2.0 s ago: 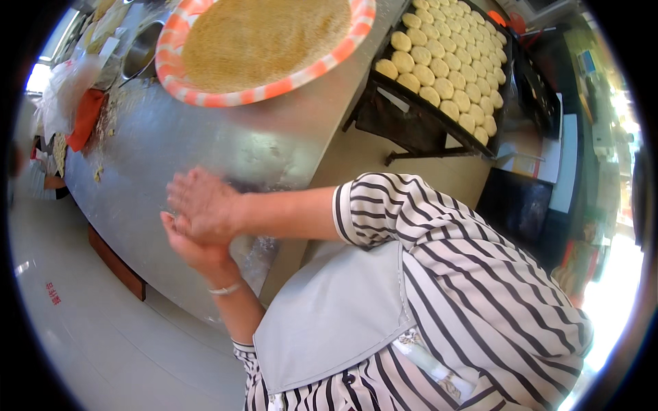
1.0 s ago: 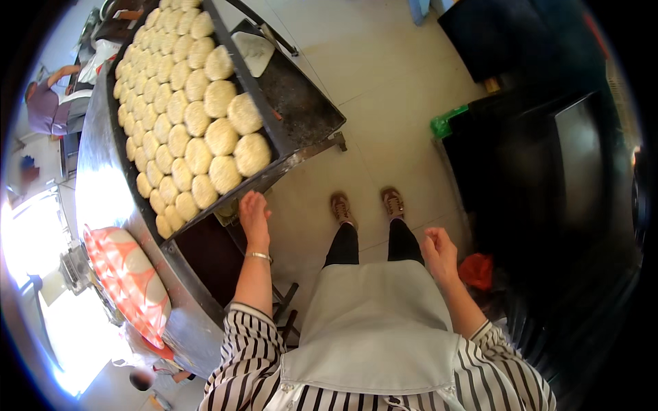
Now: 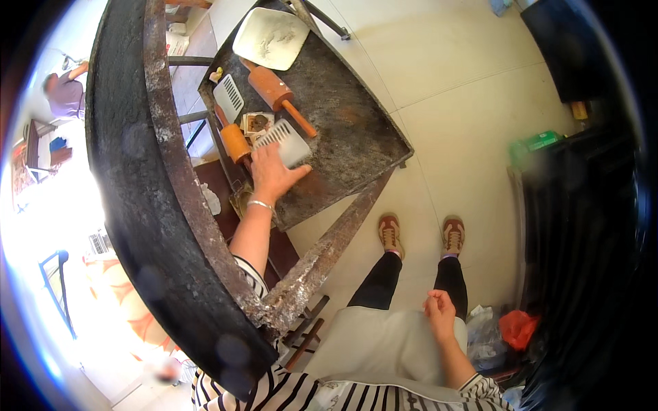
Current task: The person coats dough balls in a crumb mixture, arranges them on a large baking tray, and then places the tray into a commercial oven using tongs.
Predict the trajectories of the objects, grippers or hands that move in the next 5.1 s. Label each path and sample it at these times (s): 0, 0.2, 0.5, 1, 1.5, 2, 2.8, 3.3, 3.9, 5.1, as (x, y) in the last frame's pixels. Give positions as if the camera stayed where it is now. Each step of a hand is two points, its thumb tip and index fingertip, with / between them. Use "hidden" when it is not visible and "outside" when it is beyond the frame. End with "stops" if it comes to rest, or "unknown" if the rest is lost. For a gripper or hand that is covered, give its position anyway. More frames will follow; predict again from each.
white slotted plastic dough scraper: (284, 144) (307, 168) (324, 179) (316, 181) stops
small wooden label tag: hidden (288, 149) (288, 149) (288, 149) (289, 153) (272, 170) hidden hidden hidden hidden
left hand: (304, 170)/(279, 145) (310, 178)/(285, 156) (317, 184)/(297, 160) (273, 157)/(265, 149) (298, 152)/(288, 150) (278, 156)/(276, 153) (151, 302)/(143, 302) (150, 271)/(145, 272) (159, 264)/(160, 263) outside
right hand: (431, 298)/(429, 296) (426, 298)/(424, 297) (423, 301)/(421, 299) (423, 300)/(421, 299) (422, 300)/(419, 298) (424, 299)/(423, 298) (477, 311)/(477, 310) (499, 329)/(498, 326) (508, 338)/(510, 330) (484, 316)/(490, 308)

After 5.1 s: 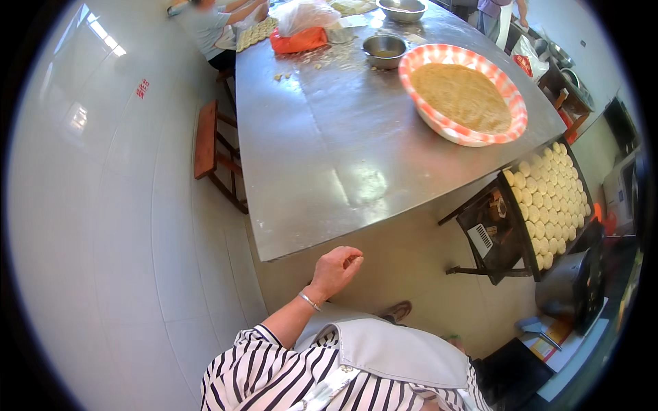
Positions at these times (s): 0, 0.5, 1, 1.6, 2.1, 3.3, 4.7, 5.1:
left hand: (359, 259)/(358, 254) (240, 254)/(241, 251) (190, 243)/(191, 241) (206, 169)/(208, 168) (236, 112)/(238, 112) (256, 54)/(257, 51) (258, 55)/(259, 53) (260, 56)/(263, 52)
right hand: (447, 343)/(448, 344) (335, 262)/(343, 239) (268, 201)/(267, 180) (280, 190)/(278, 176) (290, 196)/(289, 182) (264, 70)/(265, 69) (267, 69)/(269, 70) (269, 71)/(273, 65)

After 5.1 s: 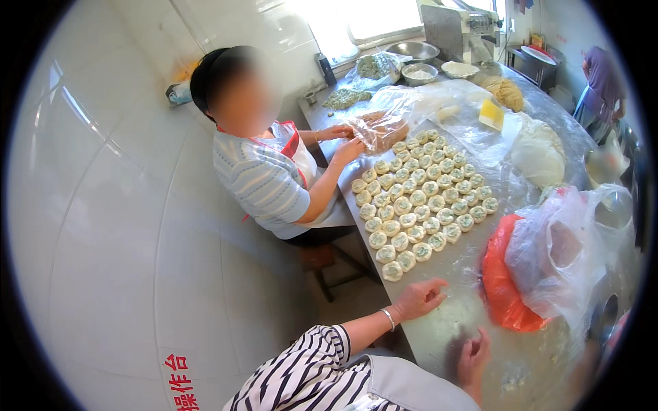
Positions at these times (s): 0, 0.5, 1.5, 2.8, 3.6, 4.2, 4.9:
white slotted plastic dough scraper: hidden hidden hidden (598, 262) (575, 372) hidden hidden
left hand: (443, 297)/(446, 286) (437, 285)/(442, 281) (545, 343)/(547, 354) (499, 356)/(508, 345) (512, 354)/(517, 344) outside (507, 395)/(510, 390)
right hand: (471, 344)/(478, 332) (501, 403)/(500, 400) (535, 362)/(542, 351) (589, 276)/(582, 287) (567, 370)/(566, 368) unknown

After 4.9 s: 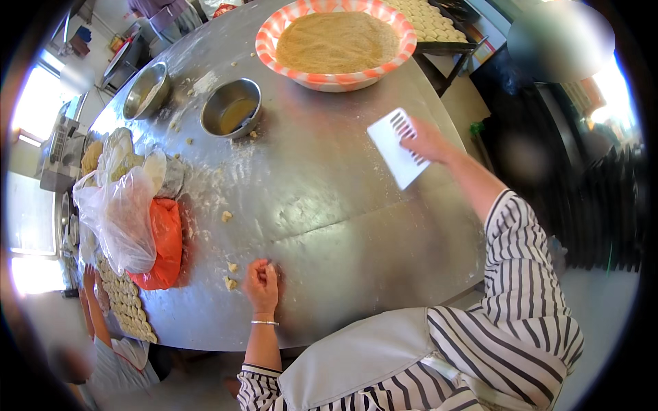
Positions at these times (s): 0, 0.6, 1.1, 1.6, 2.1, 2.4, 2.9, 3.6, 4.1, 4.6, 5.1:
white slotted plastic dough scraper: (399, 148) (370, 138) (445, 203) (371, 181) (369, 155) (373, 64) (494, 190) (360, 130) (499, 270) (420, 206) (417, 211)
left hand: (268, 268)/(265, 264) (268, 269)/(263, 266) (323, 203)/(293, 175) (361, 190)/(338, 155) (347, 153)/(327, 123) (360, 44)/(337, 19) (318, 47)/(307, 44) (282, 274)/(282, 272) (290, 274)/(289, 270) (273, 278)/(276, 274) (232, 305)/(231, 303)
right hand: (406, 137)/(409, 126) (374, 134)/(372, 126) (447, 201)/(450, 196) (375, 180)/(381, 176) (374, 153)/(376, 146) (375, 58)/(376, 54) (500, 188)/(503, 181) (372, 124)/(375, 118) (504, 266)/(510, 258) (428, 209)/(434, 206) (419, 209)/(427, 199)

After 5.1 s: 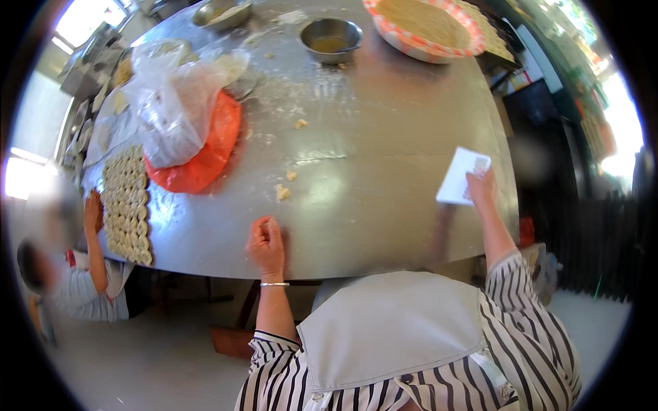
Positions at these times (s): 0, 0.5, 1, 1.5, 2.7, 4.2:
white slotted plastic dough scraper: (463, 177) (450, 126) (424, 86) (371, 87) (408, 93) hidden
left hand: (271, 221)/(269, 220) (280, 219)/(276, 218) (272, 225)/(271, 223) (266, 213)/(267, 211) (315, 79)/(311, 78) (238, 216)/(250, 213)
right hand: (466, 174)/(473, 169) (452, 117)/(456, 110) (433, 84)/(436, 81) (376, 82)/(380, 78) (420, 84)/(420, 82) (255, 57)/(254, 56)

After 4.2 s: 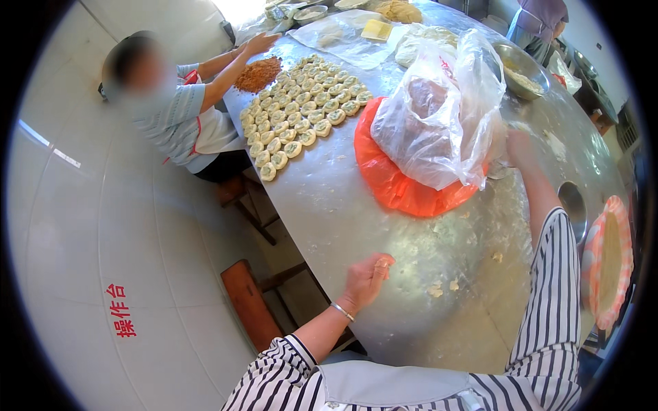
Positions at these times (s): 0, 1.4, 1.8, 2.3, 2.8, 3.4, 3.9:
left hand: (385, 260)/(391, 263) (388, 250)/(386, 251) (381, 242)/(382, 248) (374, 239)/(371, 245) (378, 247)/(375, 251) (379, 260)/(378, 263) (378, 256)/(378, 261)
right hand: (509, 142)/(508, 139) (449, 341)/(473, 320) (495, 379)/(517, 372) (526, 343)/(542, 327) (478, 371)/(499, 353) (496, 144)/(497, 143) (525, 165)/(522, 176)

